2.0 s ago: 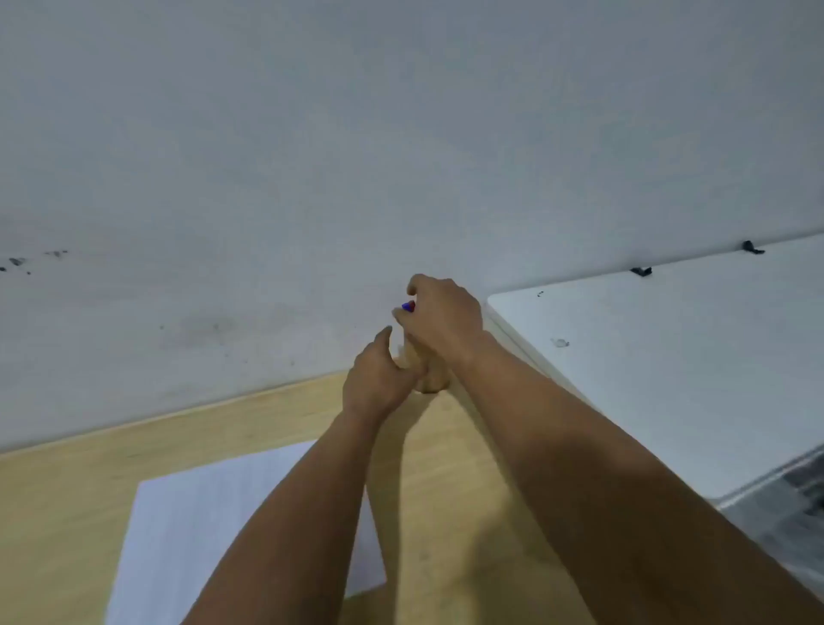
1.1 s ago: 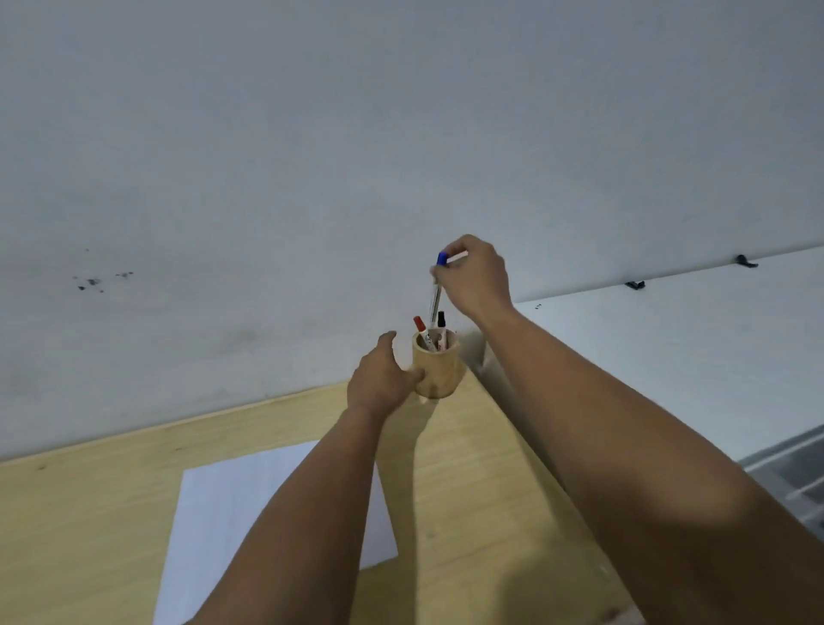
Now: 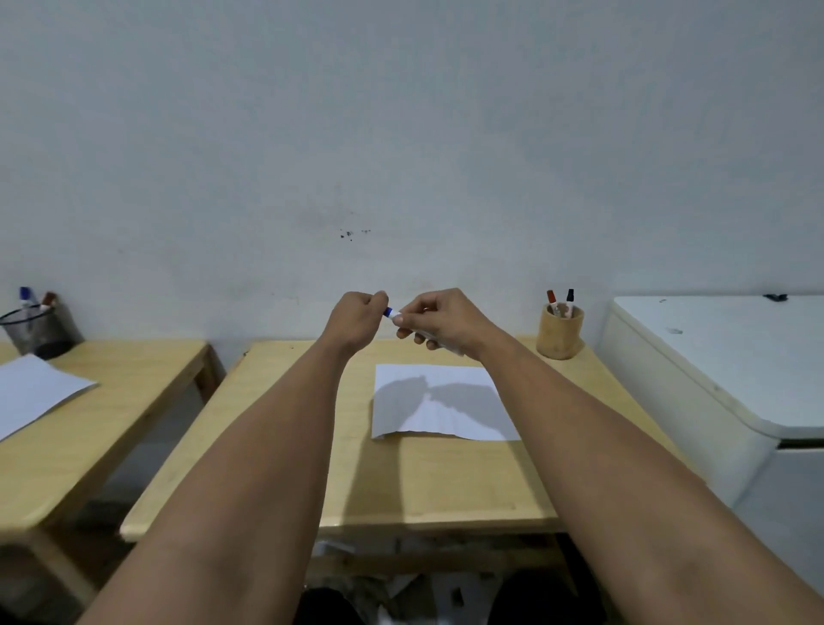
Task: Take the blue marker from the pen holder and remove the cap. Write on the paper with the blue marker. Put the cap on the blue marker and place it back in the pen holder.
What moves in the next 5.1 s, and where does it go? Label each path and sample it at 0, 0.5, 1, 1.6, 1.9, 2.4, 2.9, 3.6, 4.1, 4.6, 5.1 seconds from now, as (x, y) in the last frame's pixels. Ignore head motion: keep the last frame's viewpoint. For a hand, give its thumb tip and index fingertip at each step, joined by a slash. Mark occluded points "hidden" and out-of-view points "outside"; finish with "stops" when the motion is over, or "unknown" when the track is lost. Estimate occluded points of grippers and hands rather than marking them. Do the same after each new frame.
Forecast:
blue marker: (422, 332) (474, 335) (481, 314) (424, 406) (424, 354) (400, 356) (404, 360) (397, 362) (401, 356) (411, 341) (413, 342)
blue marker cap: (388, 312) (365, 350) (348, 379) (348, 382) (348, 382) (348, 382) (348, 382) (348, 382) (348, 382) (351, 365) (386, 324)
left hand: (379, 298)/(369, 318) (349, 347)/(338, 362) (359, 377)/(341, 375) (392, 430)/(388, 402) (391, 430)/(383, 395) (390, 423)/(380, 393) (386, 428)/(365, 392) (384, 427)/(351, 393) (366, 391)/(347, 390) (349, 369)/(354, 365) (378, 320)/(384, 321)
right hand: (398, 322)/(403, 327) (469, 313)/(467, 311) (456, 316)/(458, 307) (408, 410)/(410, 391) (410, 341)/(414, 326) (381, 349)/(376, 353) (387, 355)/(387, 368) (381, 364)/(382, 376) (378, 348)/(383, 361) (419, 332)/(406, 321) (413, 353)/(411, 338)

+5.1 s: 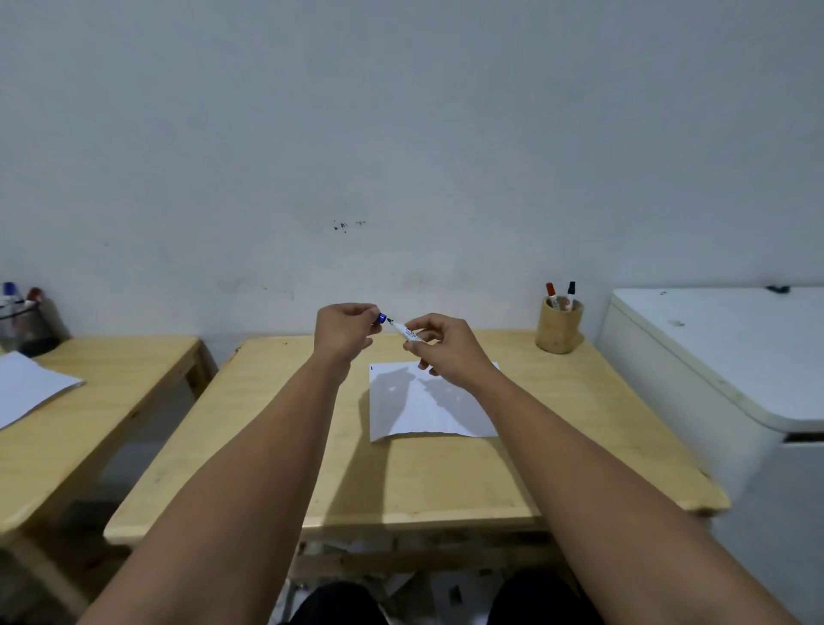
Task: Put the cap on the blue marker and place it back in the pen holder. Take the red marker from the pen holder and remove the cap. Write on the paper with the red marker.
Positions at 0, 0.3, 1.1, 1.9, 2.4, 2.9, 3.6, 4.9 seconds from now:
blue marker: (409, 335) (430, 334) (583, 270) hidden hidden (570, 307) stops
blue marker cap: (381, 317) (409, 319) (590, 241) hidden hidden (576, 298) stops
red marker: (554, 300) (554, 300) (554, 300) (556, 287) (554, 267) (430, 326) (442, 320) (402, 356)
red marker cap: (551, 289) (551, 289) (551, 289) (557, 263) (531, 231) (393, 303) hidden (339, 369)
left hand: (373, 313)/(380, 314) (402, 312)/(410, 316) (549, 315)/(521, 289) (570, 330)/(550, 308) (494, 273)/(493, 270) (396, 268)/(390, 316) (357, 360)/(339, 362) (376, 427)/(357, 385)
right hand: (410, 347)/(407, 332) (424, 342)/(423, 329) (579, 264)/(590, 256) (557, 262)/(559, 268) (534, 239)/(527, 239) (399, 315)/(403, 328) (436, 305)/(429, 296) (381, 355)/(386, 368)

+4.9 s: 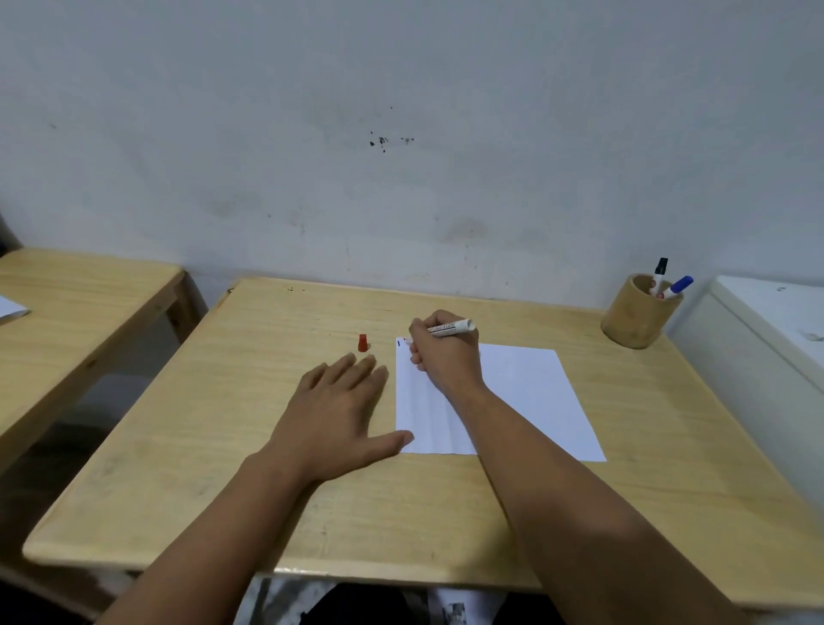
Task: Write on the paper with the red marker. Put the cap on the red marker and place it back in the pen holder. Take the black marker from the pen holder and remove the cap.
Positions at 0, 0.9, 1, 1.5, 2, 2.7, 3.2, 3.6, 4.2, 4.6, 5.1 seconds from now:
red marker: (443, 331) (438, 330) (445, 328) (447, 306) (464, 310) (591, 319) (661, 254) (639, 281) (658, 288) (671, 292) (671, 292)
red marker cap: (363, 341) (363, 341) (363, 341) (394, 311) (431, 275) (578, 284) (680, 219) (649, 263) (672, 273) (689, 280) (689, 280)
black marker: (657, 281) (657, 281) (657, 281) (657, 281) (657, 281) (657, 281) (657, 281) (657, 281) (685, 261) (706, 246) (652, 312)
black marker cap: (662, 265) (662, 265) (662, 265) (662, 265) (662, 265) (662, 265) (662, 265) (662, 265) (712, 239) (753, 218) (611, 277)
left hand: (407, 431)/(383, 364) (409, 433)/(372, 362) (407, 409)/(373, 349) (369, 333)/(371, 330) (426, 259)/(433, 266) (572, 284)/(582, 270) (653, 321)/(610, 270) (663, 323)/(633, 286) (668, 312)/(643, 281) (660, 305)/(631, 268) (567, 252)/(552, 255)
right hand: (416, 326)/(421, 345) (412, 335)/(418, 350) (412, 326)/(419, 344) (446, 306)/(434, 286) (470, 320)/(465, 300) (591, 312)/(581, 299) (664, 243)/(674, 237) (657, 255)/(677, 271) (662, 258)/(671, 287) (772, 194)/(752, 225) (604, 260)/(596, 290)

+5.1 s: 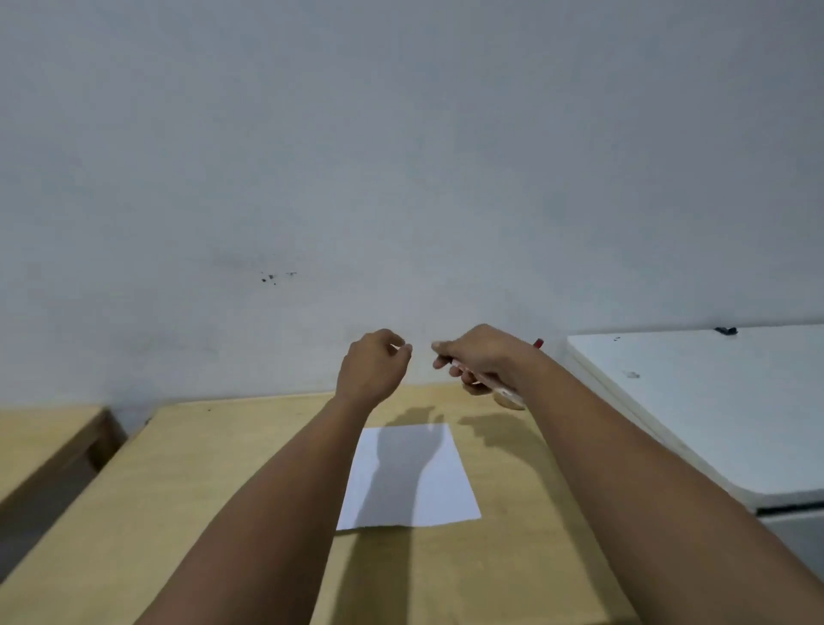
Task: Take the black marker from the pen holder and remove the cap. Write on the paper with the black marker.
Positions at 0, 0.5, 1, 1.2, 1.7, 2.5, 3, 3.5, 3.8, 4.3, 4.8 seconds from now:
black marker: (483, 379) (352, 426) (351, 437) (359, 436) (330, 402) (382, 385) (349, 405) (346, 419) (343, 420) (337, 423) (344, 417)
black marker cap: (445, 357) (330, 385) (317, 401) (328, 398) (299, 385) (263, 444) stops
left hand: (408, 344)/(403, 346) (284, 350)/(279, 399) (314, 371)/(296, 406) (324, 367)/(309, 408) (301, 360)/(298, 399) (273, 440)/(256, 440) (311, 504)/(311, 466) (309, 503)/(285, 455) (311, 523)/(282, 457) (310, 530)/(281, 457) (278, 443)/(247, 411)
right hand: (437, 345)/(440, 369) (317, 399)/(302, 409) (315, 425)/(308, 393) (321, 423)/(317, 389) (306, 393)/(305, 412) (356, 378)/(355, 381) (326, 396)/(320, 411) (324, 422)/(325, 437) (320, 424)/(322, 442) (313, 428)/(316, 445) (308, 412)/(317, 431)

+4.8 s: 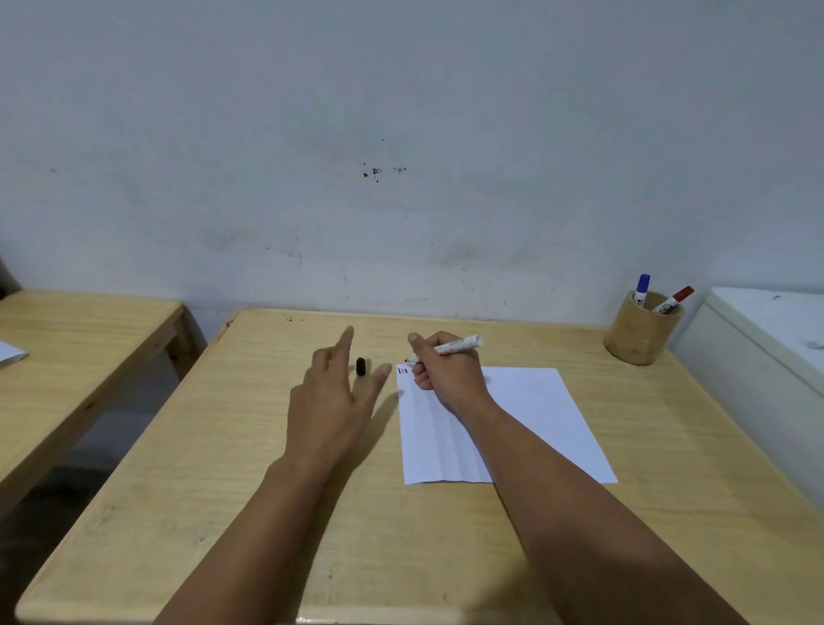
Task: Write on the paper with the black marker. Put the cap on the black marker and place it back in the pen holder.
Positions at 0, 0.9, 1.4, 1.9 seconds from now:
black marker: (449, 348) (493, 329) (533, 327) (614, 324)
black marker cap: (360, 366) (436, 286) (498, 297) (595, 298)
left hand: (388, 370)/(349, 329) (425, 275)/(433, 281) (497, 279)/(502, 294) (594, 287)/(599, 299)
right hand: (411, 338)/(420, 360) (494, 336)/(496, 316) (524, 332)/(524, 317) (602, 330)/(598, 305)

